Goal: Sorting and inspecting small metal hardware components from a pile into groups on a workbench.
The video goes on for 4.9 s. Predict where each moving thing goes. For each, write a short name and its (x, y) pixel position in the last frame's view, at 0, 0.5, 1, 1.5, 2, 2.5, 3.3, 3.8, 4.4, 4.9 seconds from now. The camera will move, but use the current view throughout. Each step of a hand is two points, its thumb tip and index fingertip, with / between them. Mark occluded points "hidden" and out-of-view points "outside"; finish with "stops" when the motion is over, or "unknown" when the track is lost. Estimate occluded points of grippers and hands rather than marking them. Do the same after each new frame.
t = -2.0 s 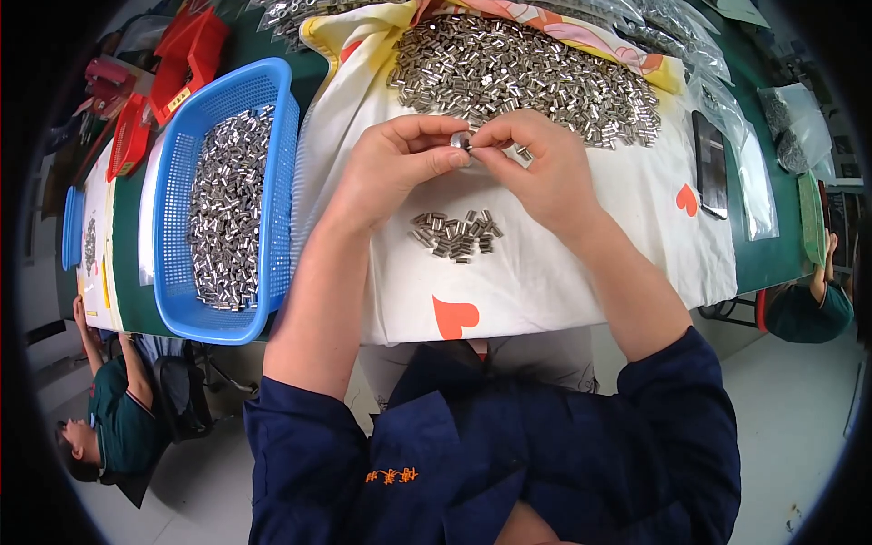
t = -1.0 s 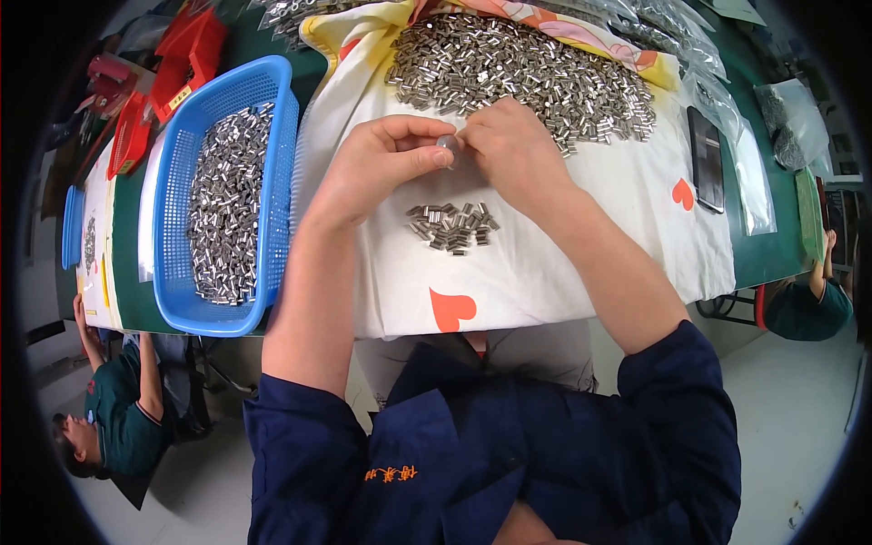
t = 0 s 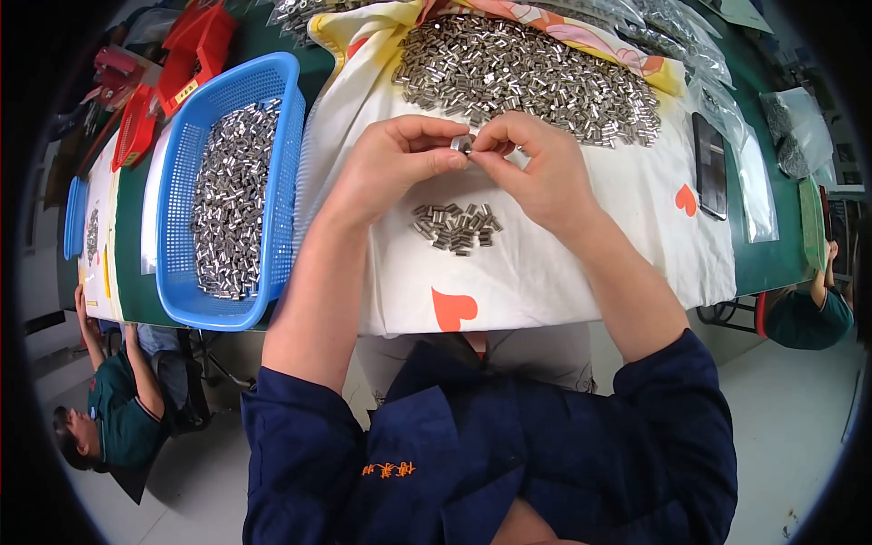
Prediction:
round metal ring gauge: (461, 144) (459, 146) (468, 150) (462, 143) (465, 142) (464, 138) (474, 159) (461, 137) (469, 157) (469, 157)
left hand: (458, 157)/(462, 131) (458, 160)/(461, 135) (464, 169)/(472, 141) (456, 154)/(461, 132) (459, 159)/(465, 130) (463, 153)/(464, 127) (474, 179)/(481, 156) (459, 151)/(462, 124) (464, 169)/(469, 146) (469, 174)/(474, 151)
right hand: (483, 157)/(486, 147) (481, 158)/(482, 149) (490, 115)/(491, 107) (491, 146)/(491, 141) (485, 154)/(483, 143) (484, 152)/(484, 146) (489, 132)/(485, 121) (486, 150)/(481, 141) (494, 154)/(487, 137) (525, 136)/(526, 136)

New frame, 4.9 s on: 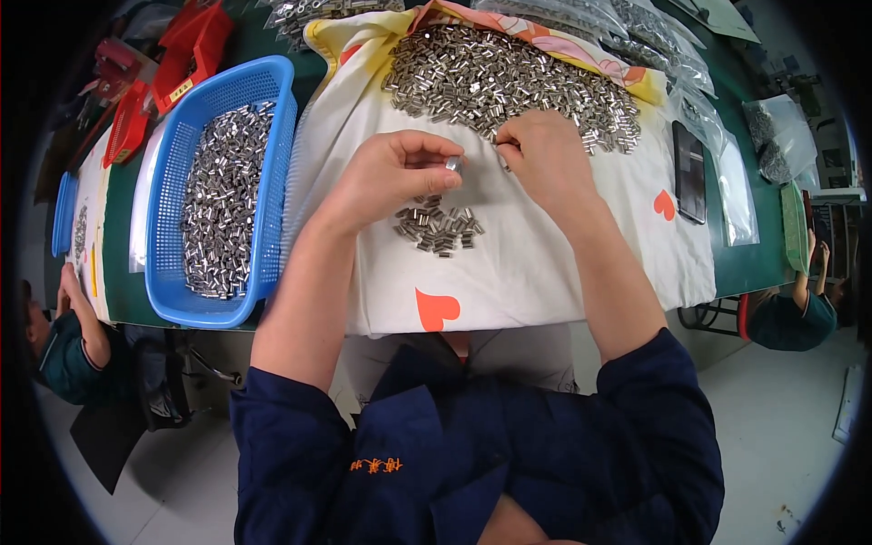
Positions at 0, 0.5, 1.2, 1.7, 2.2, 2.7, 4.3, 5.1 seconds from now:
left hand: (453, 180)/(458, 158) (448, 174)/(454, 148) (446, 159)/(449, 137) (450, 173)/(455, 150) (448, 170)/(453, 150) (449, 167)/(452, 143) stops
right hand: (507, 144)/(508, 144) (506, 143)/(505, 140) (470, 160)/(471, 156) (469, 170)/(469, 161) (510, 161)/(509, 156) (474, 165)/(469, 157) (479, 157)/(475, 152) (470, 163)/(471, 155)

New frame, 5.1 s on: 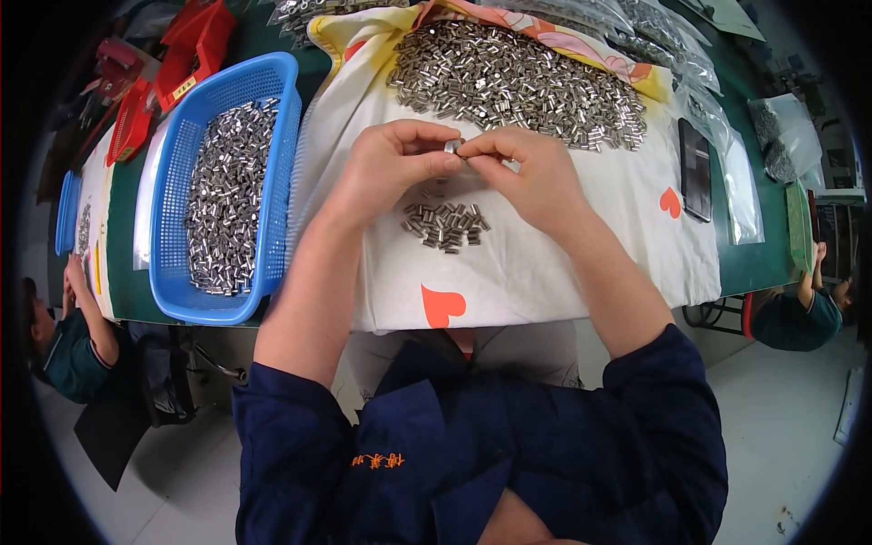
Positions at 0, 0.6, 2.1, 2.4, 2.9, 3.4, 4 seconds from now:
round metal ring gauge: (452, 146) (459, 165) (465, 175) (464, 165) (460, 153) (466, 163) (461, 151)
left hand: (453, 159)/(454, 137) (458, 180)/(464, 158) (463, 186)/(468, 163) (459, 182)/(466, 157) (459, 164)/(464, 141) (464, 175)/(466, 154) (462, 164)/(465, 140)
right hand: (476, 159)/(477, 151) (518, 157)/(514, 150) (522, 150)/(525, 148) (520, 154)/(519, 152) (484, 164)/(483, 157) (489, 164)/(489, 151) (500, 138)/(497, 134)

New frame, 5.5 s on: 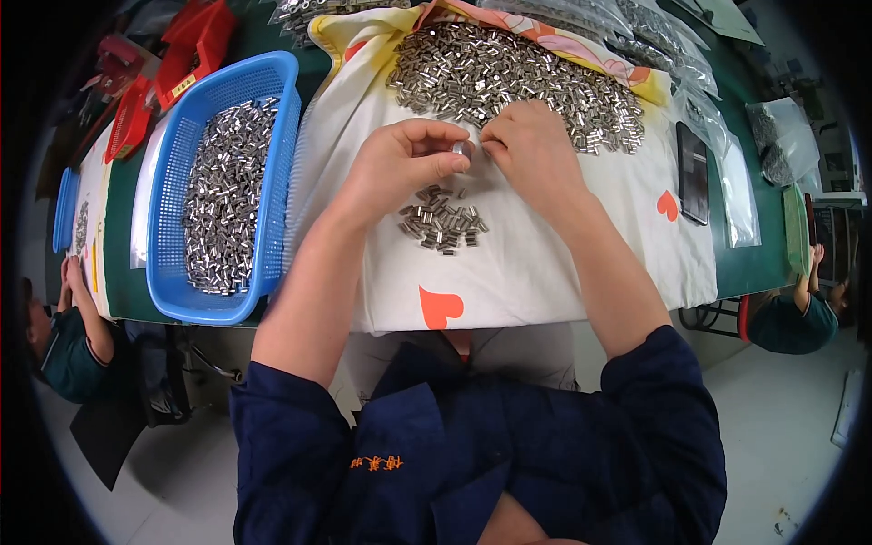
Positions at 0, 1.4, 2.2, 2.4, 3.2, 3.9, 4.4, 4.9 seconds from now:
round metal ring gauge: (462, 150) (459, 142) (460, 158) (468, 166) (456, 145) (459, 155) (455, 146) (456, 146)
left hand: (459, 161)/(462, 139) (452, 149)/(455, 131) (461, 170)/(461, 147) (466, 180)/(470, 158) (452, 157)/(456, 133) (458, 169)/(460, 148) (454, 155)/(457, 135) (455, 157)/(457, 133)
right hand: (490, 141)/(490, 140) (489, 142)/(488, 140) (481, 160)/(480, 152) (492, 133)/(493, 125) (477, 154)/(474, 148) (506, 132)/(506, 125) (510, 152)/(509, 150) (474, 156)/(476, 149)

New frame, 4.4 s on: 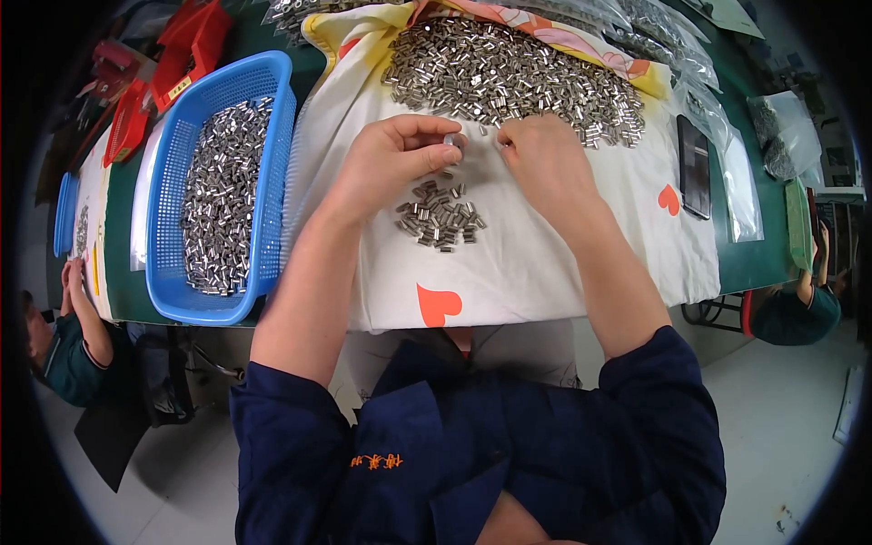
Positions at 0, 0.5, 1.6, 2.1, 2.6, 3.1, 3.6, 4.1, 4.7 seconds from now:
round metal ring gauge: (454, 142) (455, 142) (450, 135) (443, 131) (473, 165) (452, 145) (456, 147) (453, 140) (446, 132)
left hand: (453, 151)/(456, 130) (453, 152)/(456, 129) (446, 147)/(448, 123) (442, 141)/(446, 117) (473, 179)/(475, 156) (453, 159)/(457, 133) (455, 160)/(457, 138) (451, 149)/(458, 131) (440, 134)/(443, 114)
right hand: (510, 146)/(508, 144) (473, 152)/(475, 145) (475, 152)/(468, 142) (480, 147)/(461, 133) (497, 125)/(493, 118) (492, 139)/(486, 131) (473, 158)/(476, 147) (500, 119)/(498, 109) (477, 136)/(475, 128)

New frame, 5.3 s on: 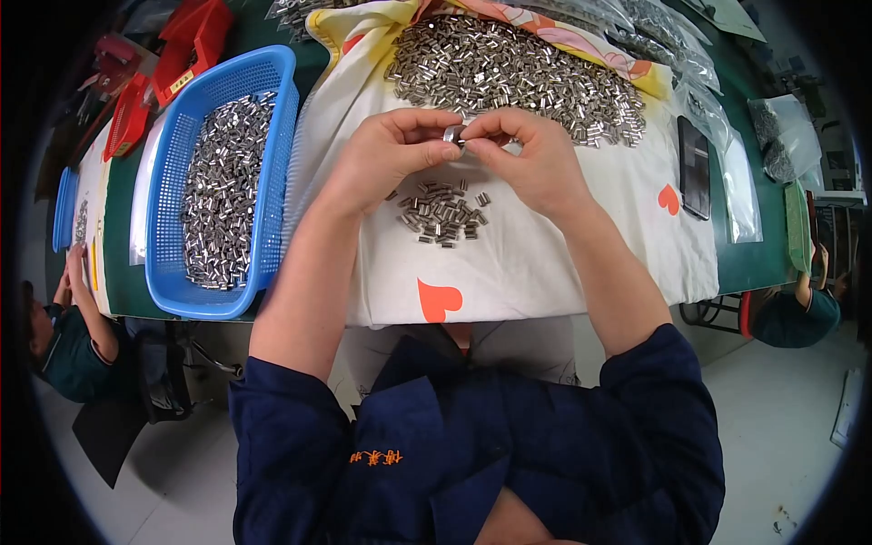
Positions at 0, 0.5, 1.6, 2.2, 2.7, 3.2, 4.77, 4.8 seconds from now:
left hand: (450, 148)/(455, 120) (453, 164)/(458, 139) (450, 151)/(453, 127) (457, 163)/(462, 140) unknown
right hand: (475, 145)/(471, 135) (477, 154)/(474, 142) (480, 144)/(473, 136) (474, 156)/(475, 144) (509, 141)/(513, 137) (481, 151)/(476, 143) stops

